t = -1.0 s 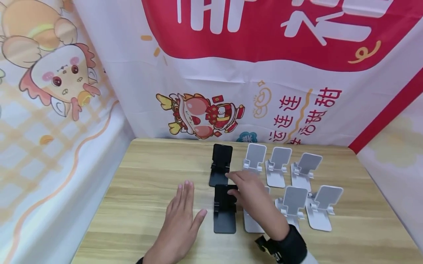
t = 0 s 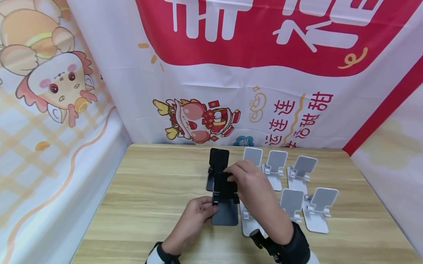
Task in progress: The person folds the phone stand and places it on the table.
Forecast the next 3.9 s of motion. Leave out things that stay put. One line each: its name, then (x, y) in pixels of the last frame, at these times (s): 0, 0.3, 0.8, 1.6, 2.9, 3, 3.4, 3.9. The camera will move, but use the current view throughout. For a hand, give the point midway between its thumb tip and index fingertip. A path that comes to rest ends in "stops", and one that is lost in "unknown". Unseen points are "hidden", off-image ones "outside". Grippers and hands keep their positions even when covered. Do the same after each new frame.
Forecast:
black folding phone stand: (225, 199) (227, 198) (228, 199) (217, 196) (214, 191) (214, 191) (215, 192) (213, 189)
left hand: (216, 203) (217, 204) (216, 202) (207, 192) (200, 189) (199, 188) (203, 188) (209, 191)
right hand: (225, 175) (222, 173) (224, 178) (214, 181) (222, 184) (222, 185) (221, 187) (219, 188)

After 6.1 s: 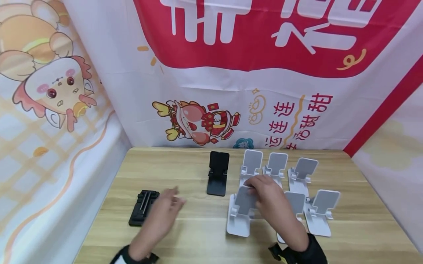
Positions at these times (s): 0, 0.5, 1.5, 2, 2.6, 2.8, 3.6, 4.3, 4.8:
white folding phone stand: (241, 210) (231, 214) (230, 212) (227, 210) (221, 212) (216, 199) (217, 202) stops
left hand: (179, 191) (218, 213) (219, 212) (215, 207) (211, 205) (204, 196) (202, 196) (205, 196) (212, 199)
right hand: (246, 188) (235, 190) (223, 193) (228, 183) (221, 198) (210, 213) (220, 191) (221, 194) (221, 197)

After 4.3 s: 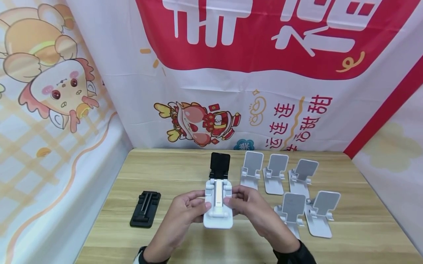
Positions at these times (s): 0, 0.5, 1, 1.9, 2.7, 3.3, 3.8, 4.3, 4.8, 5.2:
white folding phone stand: (218, 204) (218, 203) (218, 200) (176, 206) (177, 207) (171, 210) stops
white folding phone stand: (292, 213) (292, 213) (292, 213) (292, 213) (288, 220) (259, 219) (241, 220) (236, 211) (236, 214) (234, 211)
left hand: (207, 196) (213, 199) (214, 205) (170, 213) (175, 206) (228, 209) (227, 219) (226, 215) (226, 215) (222, 213)
right hand: (222, 194) (222, 198) (221, 199) (275, 189) (283, 196) (255, 190) (241, 195) (231, 188) (228, 191) (227, 183)

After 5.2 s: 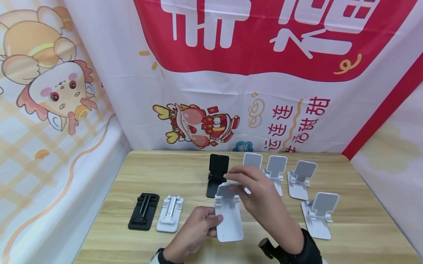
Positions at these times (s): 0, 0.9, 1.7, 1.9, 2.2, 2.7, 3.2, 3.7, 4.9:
white folding phone stand: (229, 212) (212, 201) (215, 208) (215, 207) (214, 207) (216, 208) (215, 205) (204, 209) (202, 210)
left hand: (221, 215) (205, 201) (206, 204) (204, 203) (206, 201) (206, 202) (213, 206) (199, 211) (199, 210)
right hand: (225, 185) (210, 215) (219, 196) (219, 197) (218, 197) (219, 201) (218, 204) (247, 192) (317, 195)

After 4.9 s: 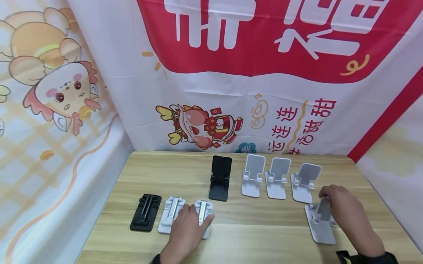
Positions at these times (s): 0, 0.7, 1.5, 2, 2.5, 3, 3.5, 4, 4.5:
white folding phone stand: (204, 214) (197, 227) stops
white folding phone stand: (322, 219) (247, 217) (235, 211) (236, 211) (231, 211) (224, 211) (217, 200) (218, 204) (220, 207)
left hand: (201, 212) (233, 217) (225, 214) (223, 213) (219, 212) (214, 208) (204, 199) (203, 201) (205, 204)
right hand: (321, 199) (250, 191) (230, 192) (230, 189) (231, 187) (222, 205) (212, 222) (225, 196) (225, 204)

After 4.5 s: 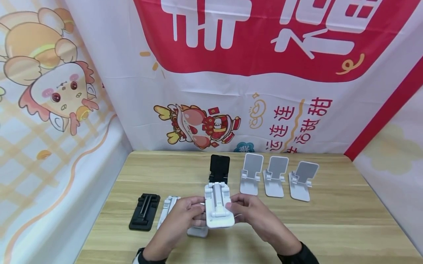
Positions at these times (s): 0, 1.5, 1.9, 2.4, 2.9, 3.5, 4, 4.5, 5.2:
white folding phone stand: (218, 205) (229, 218) (226, 220) (205, 238) stops
black folding phone stand: (219, 169) (219, 169) (219, 169) (219, 169) (209, 181) (209, 198) (206, 203) (214, 211) (207, 213)
left hand: (203, 203) (220, 218) (223, 228) (221, 225) (209, 223) (210, 204) (214, 211) (219, 217) (215, 214)
right hand: (223, 202) (233, 220) (232, 220) (226, 170) (220, 159) (225, 175) (222, 180) (226, 188) (223, 185)

